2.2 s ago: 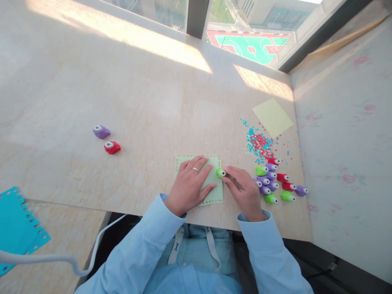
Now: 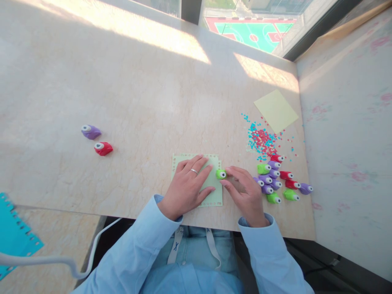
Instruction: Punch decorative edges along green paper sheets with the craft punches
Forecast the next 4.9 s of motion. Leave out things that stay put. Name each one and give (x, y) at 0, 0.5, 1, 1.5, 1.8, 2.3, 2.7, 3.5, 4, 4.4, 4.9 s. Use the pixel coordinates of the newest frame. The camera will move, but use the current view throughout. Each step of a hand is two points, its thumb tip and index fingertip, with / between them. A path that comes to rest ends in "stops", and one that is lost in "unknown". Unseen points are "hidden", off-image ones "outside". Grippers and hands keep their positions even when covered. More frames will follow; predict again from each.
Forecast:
light green paper sheet with punched edges: (198, 180) (198, 180) (198, 180) (198, 180) (198, 180) (198, 180) (198, 180) (198, 180) (198, 180) (198, 180) (194, 191)
green craft punch: (221, 174) (221, 175) (220, 174) (220, 173) (220, 172) (231, 169) (246, 173) (213, 209) (161, 178) (165, 177) (166, 178)
left hand: (214, 188)/(213, 168) (214, 188)/(213, 168) (214, 187)/(213, 169) (214, 188)/(213, 169) (214, 188)/(213, 170) (213, 188)/(212, 169) (213, 187)/(212, 170) (213, 213)/(219, 193) (163, 184)/(165, 172) (165, 181)/(169, 172) (167, 182)/(169, 173)
right hand: (225, 180)/(225, 171) (224, 173)/(228, 170) (222, 173)/(226, 170) (221, 173)/(225, 167) (223, 173)/(221, 163) (228, 172)/(227, 161) (248, 176)/(242, 167) (220, 214)/(209, 205) (224, 193)/(227, 174) (226, 193)/(227, 177) (215, 190)/(215, 189)

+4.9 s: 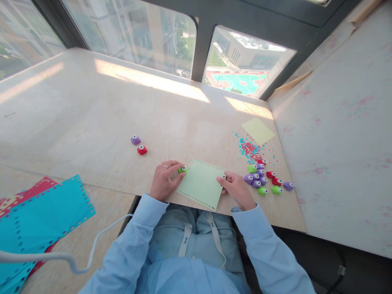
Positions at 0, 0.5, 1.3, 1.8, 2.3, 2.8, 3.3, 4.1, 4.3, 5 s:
right hand: (216, 177)/(217, 180) (219, 170)/(219, 174) (219, 168)/(218, 172) (215, 168)/(215, 172) (214, 167)/(212, 169) (214, 173)/(214, 160) (197, 182)/(193, 173) (197, 182)/(193, 173) (197, 182)/(193, 174) (215, 180)/(213, 169)

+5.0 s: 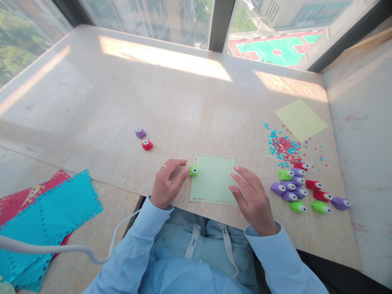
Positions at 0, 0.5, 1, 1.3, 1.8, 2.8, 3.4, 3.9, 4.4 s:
left hand: (188, 170)/(187, 164) (200, 163)/(186, 172) (199, 165)/(188, 170) (197, 165)/(190, 167) (197, 164)/(193, 163) (197, 163)/(195, 161) (200, 161)/(193, 155) (201, 155)/(191, 156) (199, 169)/(195, 167)
right hand: (232, 188)/(230, 175) (246, 195)/(244, 185) (247, 195)/(243, 186) (248, 196)/(243, 187) (247, 196)/(242, 188) (248, 197)/(240, 189) (249, 196)/(241, 191) (248, 197)/(241, 190) (237, 198)/(232, 191)

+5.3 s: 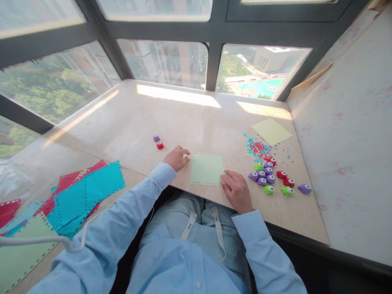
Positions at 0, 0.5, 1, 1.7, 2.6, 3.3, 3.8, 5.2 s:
green craft punch: (186, 157) (177, 154) (168, 151) stops
left hand: (189, 159)/(190, 156) (178, 154)/(179, 151) (193, 169)/(197, 164) (198, 169)/(195, 155) (205, 160)/(203, 155) (197, 163)/(200, 162) (194, 163)/(197, 162) (199, 164)/(197, 162)

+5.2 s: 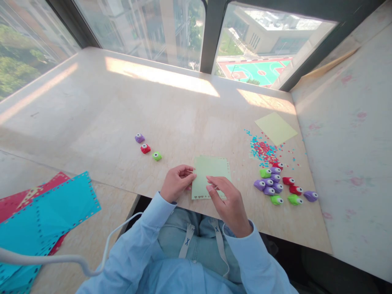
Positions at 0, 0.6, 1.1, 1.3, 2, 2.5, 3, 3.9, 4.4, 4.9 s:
right hand: (211, 187)/(205, 178) (200, 181)/(193, 174) (199, 182)/(193, 174) (202, 183)/(197, 174) (205, 184)/(201, 176) (205, 184)/(201, 176) (205, 184)/(200, 177) (230, 192)/(229, 185) (241, 192)/(244, 180) (242, 188)/(241, 180)

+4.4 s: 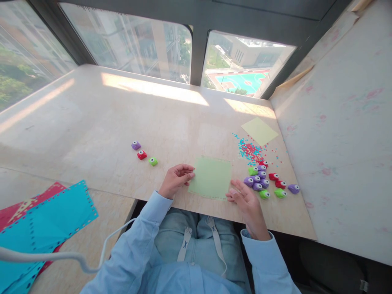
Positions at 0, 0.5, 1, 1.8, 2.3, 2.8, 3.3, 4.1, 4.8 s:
light green paper sheet with punched edges: (210, 178) (211, 176) (209, 177) (199, 178) stops
purple craft punch: (249, 181) (249, 181) (249, 181) (249, 181) (235, 185) (232, 182) (225, 181) (222, 178) (217, 181)
left hand: (196, 175)/(193, 171) (195, 173)/(192, 169) (196, 173)/(193, 168) (211, 197)/(212, 180) (212, 196)/(210, 175) (212, 196)/(209, 175) unknown
right hand: (232, 189)/(234, 179) (232, 184)/(231, 178) (267, 195)/(267, 187) (250, 185)/(249, 178) (236, 188)/(235, 184) (232, 182)/(230, 175) (227, 184)/(223, 179) (228, 180)/(219, 174) (220, 185)/(216, 180)

